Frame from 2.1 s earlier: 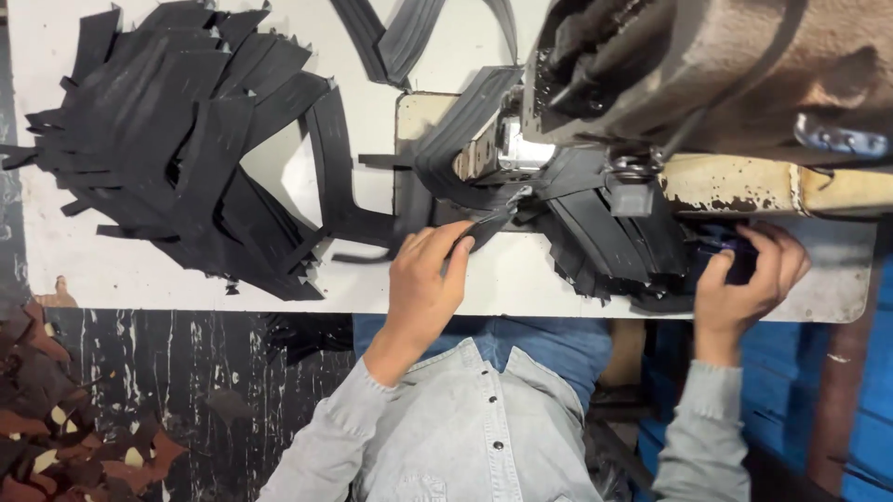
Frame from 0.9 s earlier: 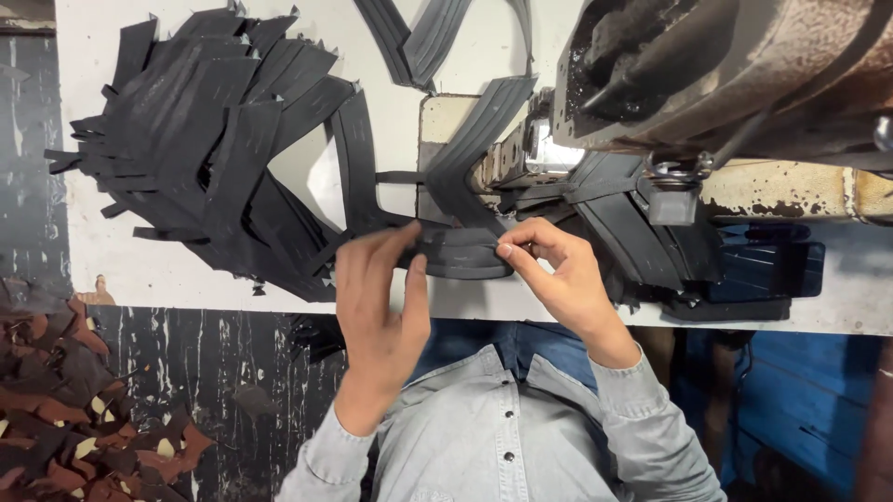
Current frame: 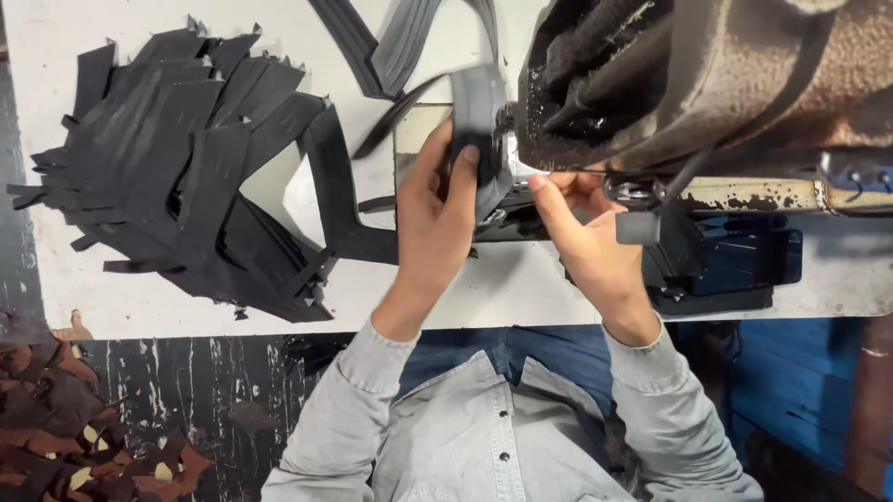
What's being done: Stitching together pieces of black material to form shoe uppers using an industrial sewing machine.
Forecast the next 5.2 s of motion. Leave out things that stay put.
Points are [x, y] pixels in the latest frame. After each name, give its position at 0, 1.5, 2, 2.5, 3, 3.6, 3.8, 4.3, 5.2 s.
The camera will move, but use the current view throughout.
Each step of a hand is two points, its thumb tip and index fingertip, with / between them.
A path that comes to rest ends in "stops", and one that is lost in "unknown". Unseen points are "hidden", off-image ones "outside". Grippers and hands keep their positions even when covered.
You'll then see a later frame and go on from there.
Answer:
black V-shaped upper piece: [474, 119] [446, 76] [487, 46] [466, 59] [466, 59] [466, 59] hidden hidden hidden
black V-shaped upper piece: hidden hidden hidden [539, 244] [506, 274] [501, 257] [507, 241] [506, 185] [507, 194]
left hand: [470, 152]/[465, 117] [472, 136]/[453, 100] [483, 99]/[488, 63] [477, 106]/[538, 51] [488, 207]/[479, 155] [483, 211]/[469, 155] [487, 243]/[477, 187] [483, 196]/[476, 162] [479, 246]/[472, 202]
right hand: [537, 188]/[543, 190] [565, 160]/[566, 139] [562, 160]/[564, 135] [532, 261]/[556, 203] [506, 309]/[517, 290] [521, 279]/[521, 250] [532, 262]/[532, 230] [544, 194]/[542, 168] [503, 258]/[528, 194]

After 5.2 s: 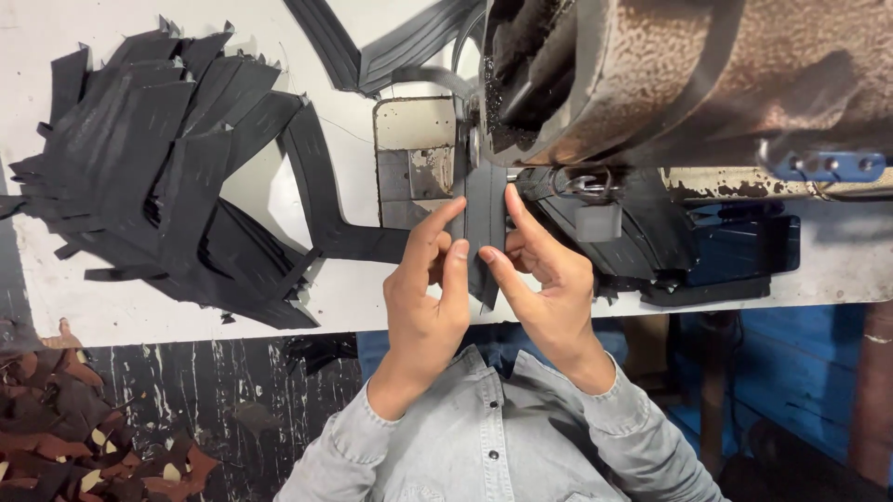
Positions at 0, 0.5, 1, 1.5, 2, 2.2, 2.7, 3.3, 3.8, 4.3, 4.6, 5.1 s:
black V-shaped upper piece: [483, 195] [482, 131] [462, 58] [448, 55] [448, 55] [448, 55] hidden hidden hidden hidden hidden hidden
black V-shaped upper piece: hidden hidden [570, 211] [463, 276] [464, 274] [468, 266] [469, 216] [482, 193] [471, 153] [460, 60] [448, 21] [430, 161]
left hand: [461, 247]/[452, 201] [463, 196]/[460, 157] [453, 150]/[462, 115] [454, 249]/[444, 198] [458, 196]/[450, 155] [462, 194]/[441, 139] [461, 227]/[441, 177] [449, 157]/[439, 111] [458, 247]/[448, 193] [459, 174]/[449, 139] [442, 125]/[429, 96] [413, 133]/[414, 129]
right hand: [488, 258]/[513, 190] [551, 217]/[562, 191] [618, 199]/[656, 176] [452, 356]/[470, 316] [480, 310]/[482, 294] [499, 289]/[494, 275] [516, 217]/[506, 200] [495, 214]/[499, 172] [505, 194]/[503, 177] [495, 195]/[497, 180] [518, 188]/[513, 173] [541, 203]/[545, 169]

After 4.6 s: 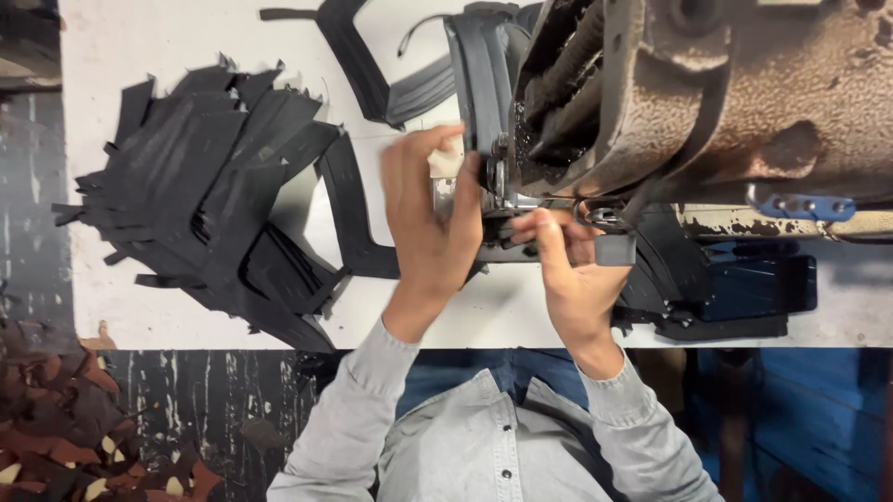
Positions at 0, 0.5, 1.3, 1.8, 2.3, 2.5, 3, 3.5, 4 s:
black V-shaped upper piece: [481, 70] [457, 188] [480, 265] [487, 221] [489, 192] [492, 180] [472, 179] [481, 184] [487, 162]
left hand: [470, 157]/[460, 132] [444, 163]/[444, 159] [472, 294]/[450, 244] [475, 270]/[458, 212] [475, 198]/[473, 133] [482, 176]/[480, 110] [468, 220]/[467, 189] [475, 295]/[454, 232] [477, 234]/[461, 178]
right hand: [535, 216]/[532, 202] [556, 231]/[561, 200] [509, 224]/[506, 204] [512, 223]/[508, 204] [513, 230]/[515, 210] [524, 224]/[517, 199] [553, 216]/[551, 203] [507, 221]/[505, 200] [516, 219]/[514, 196]

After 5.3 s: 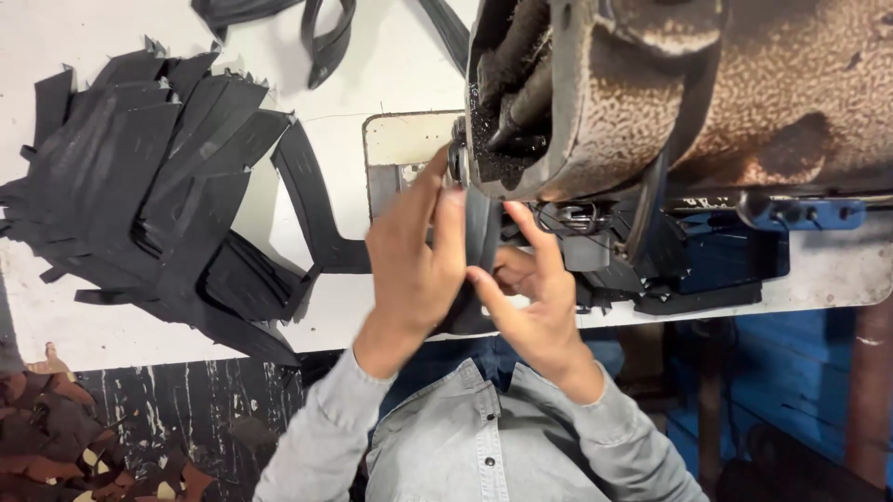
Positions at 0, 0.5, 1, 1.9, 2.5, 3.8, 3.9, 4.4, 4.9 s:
black V-shaped upper piece: [477, 258] [475, 270] [475, 265] [491, 218] [472, 189] [437, 94] stops
black V-shaped upper piece: [328, 251] [328, 251] [328, 251] [328, 251] [328, 251] [328, 251] [328, 251] [328, 268] [417, 313]
bunch of black V-shaped pieces: hidden hidden hidden hidden hidden [112, 338] [112, 338] [149, 298] [77, 227]
left hand: [452, 192]/[446, 149] [459, 194]/[445, 143] [452, 215]/[435, 159] [445, 165]/[459, 136] [452, 264]/[446, 216] unknown
right hand: [475, 276]/[509, 203] [482, 311]/[492, 284] [501, 278]/[501, 262] [510, 220]/[518, 207] [481, 257]/[503, 197] [477, 288]/[470, 279] [477, 290]/[470, 281] [361, 307]/[353, 264] [425, 358]/[425, 325]

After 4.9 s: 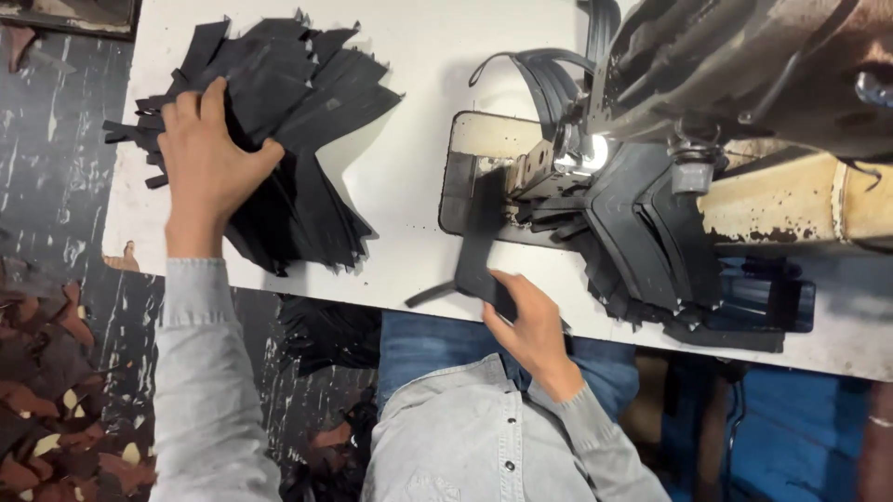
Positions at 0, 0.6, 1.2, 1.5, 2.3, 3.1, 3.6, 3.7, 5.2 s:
black V-shaped upper piece: [474, 276] [509, 305] [549, 316] [482, 279] [694, 217] [680, 195] [543, 248] [541, 247] [569, 160]
bunch of black V-shaped pieces: [237, 119] [205, 73] [337, 149] [478, 199] [709, 223] [724, 190] stops
left hand: [266, 147]/[219, 84] [218, 106]/[183, 81] [348, 150]/[332, 94] [475, 215]/[447, 141] [679, 207]/[666, 144] [651, 259]/[636, 201] [555, 189]/[554, 156] [553, 183]/[554, 153] [553, 167]/[546, 142]
right hand: [484, 304]/[491, 272] [518, 335]/[532, 309] [551, 340]/[572, 313] [504, 323]/[523, 277] [691, 248]/[740, 187] [713, 216]/[786, 195] [527, 297]/[543, 282] [530, 292]/[547, 275] [611, 166]/[611, 152]

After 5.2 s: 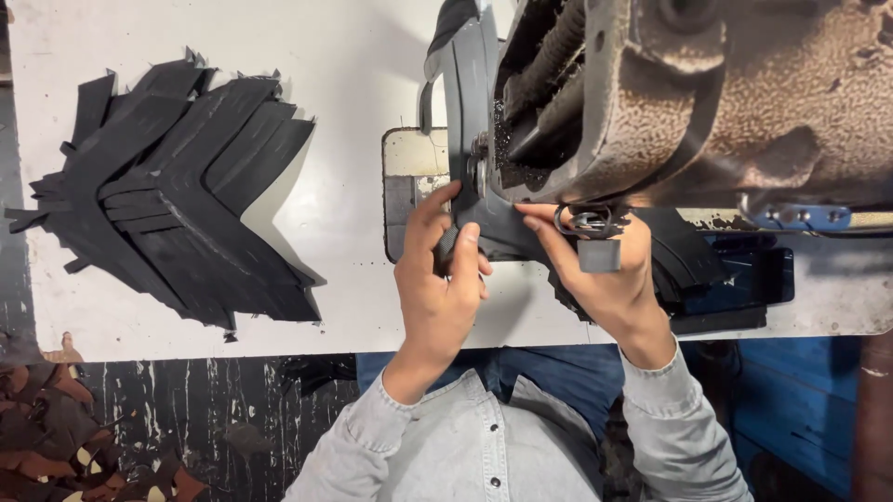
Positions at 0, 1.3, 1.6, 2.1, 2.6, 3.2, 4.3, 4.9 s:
black V-shaped upper piece: [488, 223] [476, 138] [475, 103] [453, 183] [463, 232] [483, 286] [482, 194] [458, 172]
left hand: [472, 233]/[460, 201] [468, 222]/[457, 183] [472, 181]/[461, 143] [454, 164]/[452, 152] [448, 207]/[452, 169] [474, 300]/[445, 237] [470, 196]/[458, 127] [461, 201]/[467, 180]
right hand: [536, 224]/[533, 211] [509, 225]/[512, 207] [516, 224]/[517, 208] [547, 236]/[540, 229] [514, 243]/[507, 218] [503, 226]/[499, 205] [507, 237]/[508, 220] [531, 215]/[536, 197]

